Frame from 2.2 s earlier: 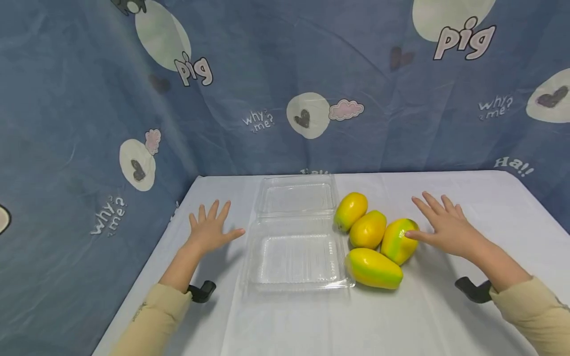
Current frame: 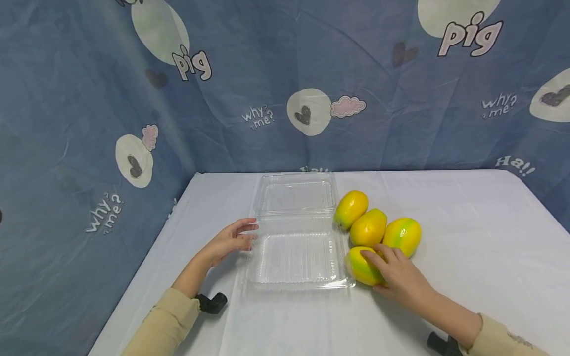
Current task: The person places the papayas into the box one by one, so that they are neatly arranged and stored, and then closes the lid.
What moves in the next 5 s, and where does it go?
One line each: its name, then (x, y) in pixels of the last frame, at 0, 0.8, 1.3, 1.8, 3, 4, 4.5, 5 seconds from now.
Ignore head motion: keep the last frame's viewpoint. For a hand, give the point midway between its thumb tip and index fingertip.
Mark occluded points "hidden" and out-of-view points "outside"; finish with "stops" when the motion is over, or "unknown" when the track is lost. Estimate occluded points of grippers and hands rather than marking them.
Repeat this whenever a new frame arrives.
yellow-green papaya: (372, 266) (374, 262) (372, 254) (364, 252) (327, 259) (324, 266) stops
right hand: (359, 269) (365, 262) (366, 253) (357, 251) (318, 256) (312, 263) (319, 252) (347, 241)

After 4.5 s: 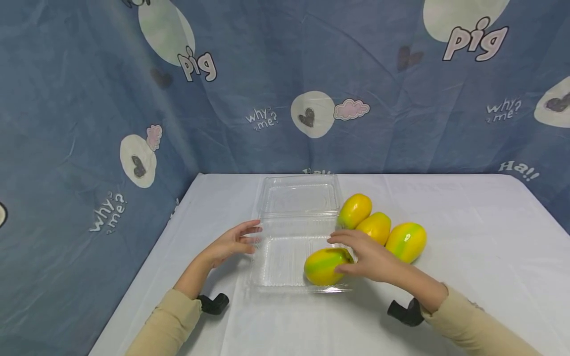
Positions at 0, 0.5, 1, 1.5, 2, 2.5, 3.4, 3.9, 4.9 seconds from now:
yellow-green papaya: (405, 244) (405, 244) (405, 244) (406, 244) (409, 239) (414, 229) (413, 214) (381, 213) (338, 223)
right hand: (323, 255) (351, 243) (376, 240) (388, 244) (392, 244) (400, 228) (404, 210) (376, 204) (336, 214)

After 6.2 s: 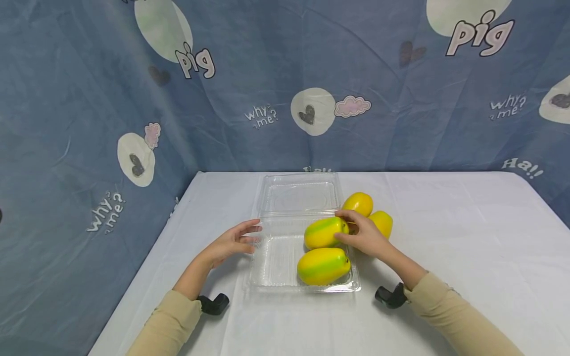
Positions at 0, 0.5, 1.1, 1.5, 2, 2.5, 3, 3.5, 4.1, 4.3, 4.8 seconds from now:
yellow papaya: (377, 228) (377, 228) (377, 228) (372, 234) (373, 235) (375, 235) (381, 227) (379, 221) (370, 218) (364, 219) (347, 222)
right hand: (326, 224) (346, 209) (367, 214) (367, 230) (368, 233) (367, 233) (376, 225) (376, 219) (368, 216) (364, 216) (345, 220)

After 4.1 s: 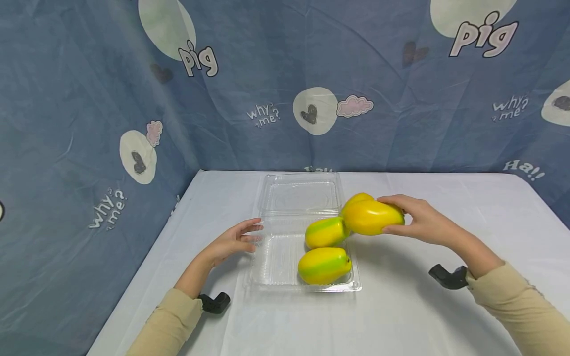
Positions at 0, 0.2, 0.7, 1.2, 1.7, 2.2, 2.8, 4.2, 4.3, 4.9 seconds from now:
yellow papaya: (373, 218) (367, 218) (350, 221) (329, 232) (313, 240) (298, 252) (286, 265) (279, 269) stops
right hand: (370, 216) (366, 216) (347, 220) (327, 231) (310, 240) (296, 252) (281, 263) (272, 266) (274, 263) (334, 213)

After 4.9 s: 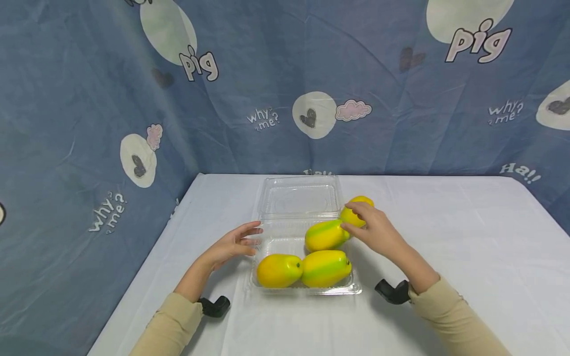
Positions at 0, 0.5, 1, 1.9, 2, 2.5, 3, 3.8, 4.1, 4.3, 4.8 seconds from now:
yellow-green papaya: (357, 214) (356, 213) (356, 208) (361, 202) (362, 202) (365, 196) (352, 195) (317, 216) (310, 223) (306, 230) (299, 239)
right hand: (334, 216) (346, 209) (344, 211) (354, 199) (357, 198) (361, 190) (350, 189) (318, 209) (309, 218) (305, 224) (293, 236)

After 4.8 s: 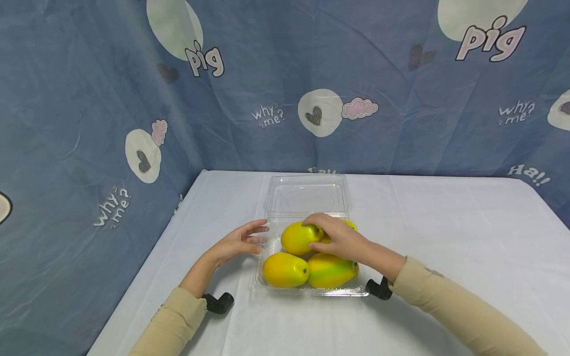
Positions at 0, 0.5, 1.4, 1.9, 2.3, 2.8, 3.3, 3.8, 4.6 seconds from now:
clear plastic box's hinged lid: (308, 197) (308, 197) (308, 197) (308, 197) (308, 197) (308, 197) (308, 197) (309, 197) (311, 183)
right hand: (298, 235) (293, 241) (295, 240) (308, 226) (324, 202) (334, 193) (343, 196) (341, 201) (345, 192)

